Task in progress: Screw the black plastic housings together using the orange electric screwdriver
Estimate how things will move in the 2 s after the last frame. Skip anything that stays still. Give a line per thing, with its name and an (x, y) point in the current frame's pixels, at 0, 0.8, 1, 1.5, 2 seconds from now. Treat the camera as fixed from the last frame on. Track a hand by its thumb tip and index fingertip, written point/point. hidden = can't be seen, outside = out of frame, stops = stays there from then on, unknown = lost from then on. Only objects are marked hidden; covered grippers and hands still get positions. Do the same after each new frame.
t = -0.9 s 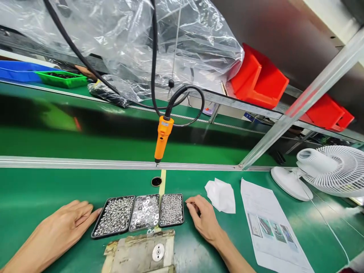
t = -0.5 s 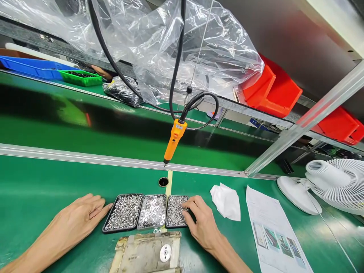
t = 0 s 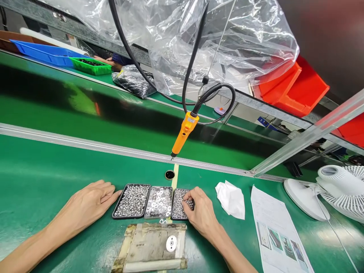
small silver screw: (184, 200) (173, 241) (172, 242) stops
right hand: (188, 203)/(185, 202) (179, 240)/(176, 247) (178, 238)/(174, 245) (176, 246)/(170, 247) (178, 245)/(172, 246)

